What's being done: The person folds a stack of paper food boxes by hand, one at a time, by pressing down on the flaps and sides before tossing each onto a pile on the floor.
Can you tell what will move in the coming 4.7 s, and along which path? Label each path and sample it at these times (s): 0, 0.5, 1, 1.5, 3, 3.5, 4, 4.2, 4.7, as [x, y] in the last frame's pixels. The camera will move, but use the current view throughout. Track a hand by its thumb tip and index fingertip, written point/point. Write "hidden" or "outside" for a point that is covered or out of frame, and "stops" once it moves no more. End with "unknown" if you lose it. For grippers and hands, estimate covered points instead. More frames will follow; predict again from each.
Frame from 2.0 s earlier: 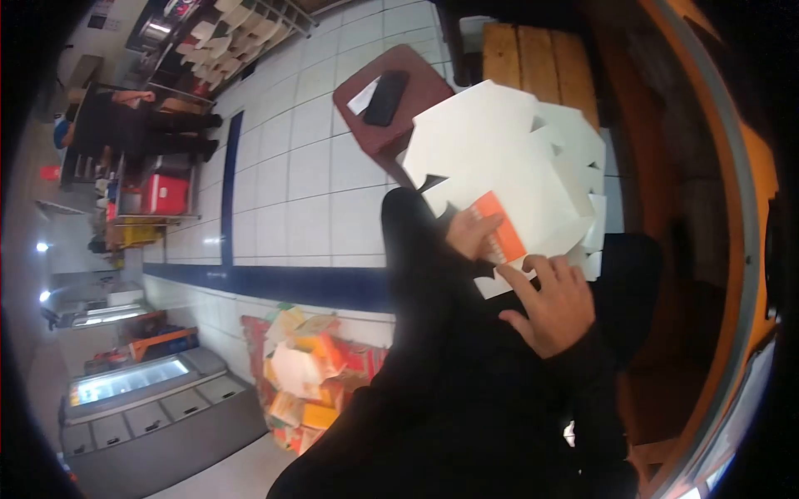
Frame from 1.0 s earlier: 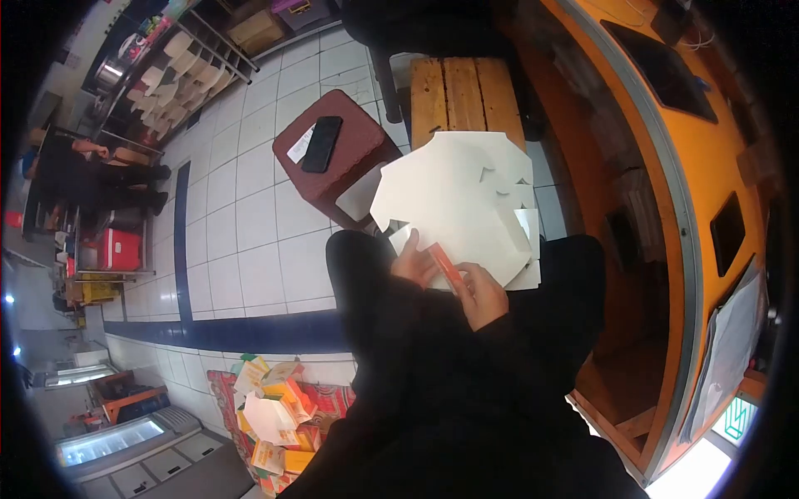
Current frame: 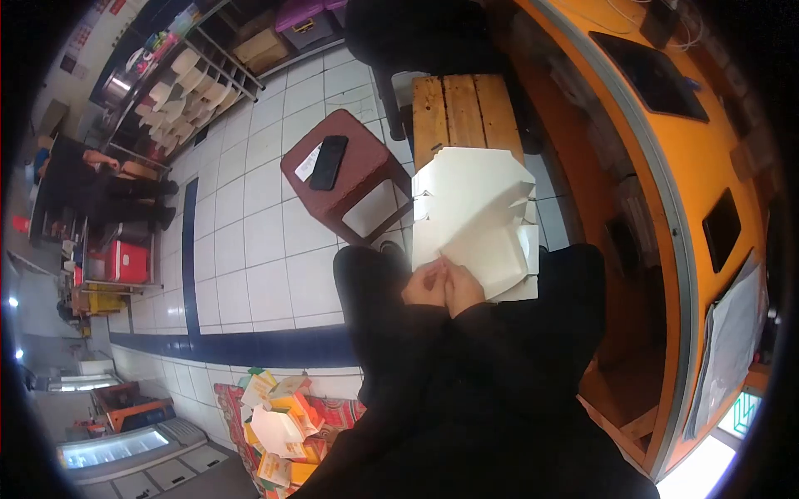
white paper food box with orange and green print: [481, 243] [469, 237] [459, 235] [453, 251] hidden hidden hidden hidden hidden
white paper food box with orange and green print: [459, 185] [459, 185] [459, 185] [459, 185] [470, 231] [480, 222] [486, 220] [480, 217] [485, 209]
left hand: [443, 266]/[435, 257] [429, 252]/[421, 247] [499, 247]/[492, 250] [487, 240]/[487, 242] [417, 254]/[404, 245] [455, 275]/[436, 251] [482, 246]/[466, 236] [497, 244]/[495, 246] [502, 251]/[504, 242]
right hand: [448, 269]/[446, 253] [517, 204]/[523, 210] [508, 225]/[511, 236] [500, 239]/[508, 240] [533, 248]/[542, 248] [514, 248]/[523, 236] [513, 268]/[508, 247] [522, 269]/[519, 243] [518, 271]/[517, 261]

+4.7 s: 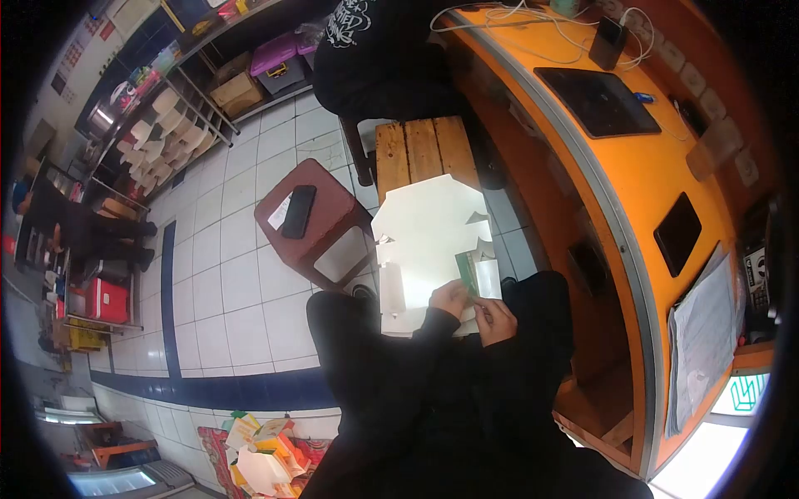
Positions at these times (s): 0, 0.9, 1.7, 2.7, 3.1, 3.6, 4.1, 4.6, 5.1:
white paper food box with orange and green print: [433, 252] [407, 262] [393, 252] [420, 262] [442, 277] [431, 277] [428, 274] [419, 277] [411, 277]
left hand: [465, 287]/[466, 278] [394, 284]/[402, 280] [409, 279]/[408, 276] [386, 283]/[382, 282] [409, 299]/[404, 294] [392, 292]/[387, 294] [385, 290]/[377, 291] [458, 281]/[453, 285] [450, 275]/[446, 272]
right hand: [479, 304]/[477, 295] [484, 289]/[485, 281] [432, 334]/[435, 327] [414, 317]/[418, 310] [413, 310]/[413, 299] [487, 243]/[497, 233] [475, 244]/[478, 244] [468, 263]/[473, 267] [464, 283]/[472, 278]

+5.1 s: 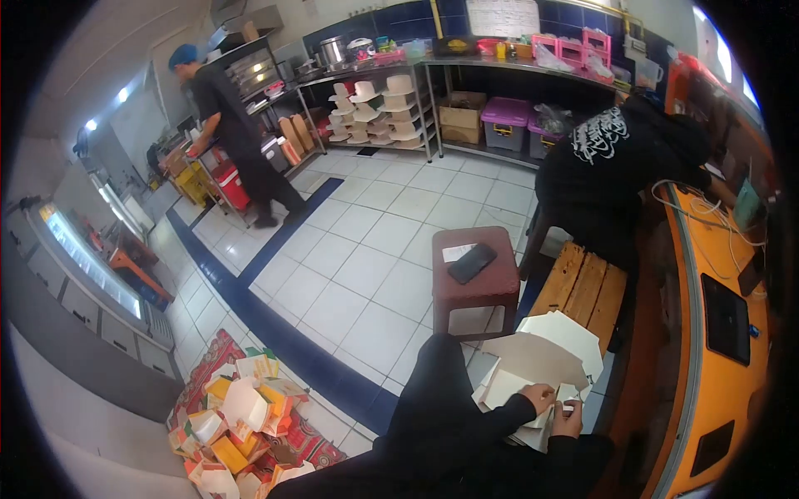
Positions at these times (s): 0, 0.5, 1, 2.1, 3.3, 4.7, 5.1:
white paper food box with orange and green print: [531, 374] [512, 384] [208, 378] [293, 386] stops
white paper food box with orange and green print: [562, 331] [562, 331] [562, 331] [546, 377] [549, 375] [551, 367] [536, 367]
left hand: [553, 392]/[550, 388] [489, 402]/[483, 396] [253, 408]/[240, 397] [503, 381]/[504, 361] [540, 398]/[542, 382] [520, 359]/[517, 346] [525, 370]/[532, 370]
right hand: [556, 404]/[563, 405] [529, 422]/[534, 420] [559, 420]/[584, 407] [567, 417]/[584, 410] [547, 423]/[557, 407] [565, 420]/[569, 417] [568, 420]/[573, 415]

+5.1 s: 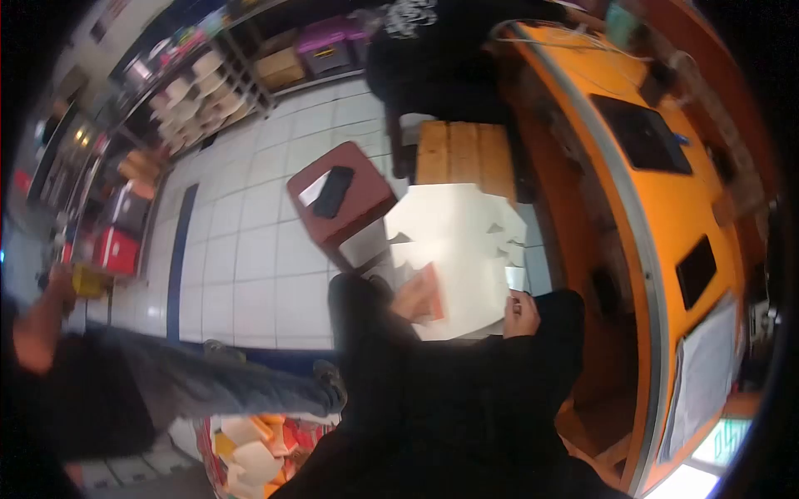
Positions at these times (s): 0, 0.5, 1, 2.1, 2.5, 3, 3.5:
white paper food box with orange and green print: [265, 399] [265, 399] [265, 399] [253, 393] [217, 450] [223, 439] hidden
white paper food box with orange and green print: [447, 259] [446, 259] [448, 261] [437, 256] [437, 256] [417, 260] [466, 240]
left hand: [432, 273]/[441, 267] [434, 281]/[431, 280] [406, 275]/[396, 276] [264, 400]/[257, 399] [222, 463]/[224, 475] [278, 462]/[274, 463] [307, 317]/[306, 311]
right hand: [511, 297]/[514, 289] [470, 302]/[481, 284] [442, 315]/[449, 310] [447, 303]/[458, 294] [465, 300]/[474, 293] [457, 317]/[455, 296] [555, 312]/[567, 293]

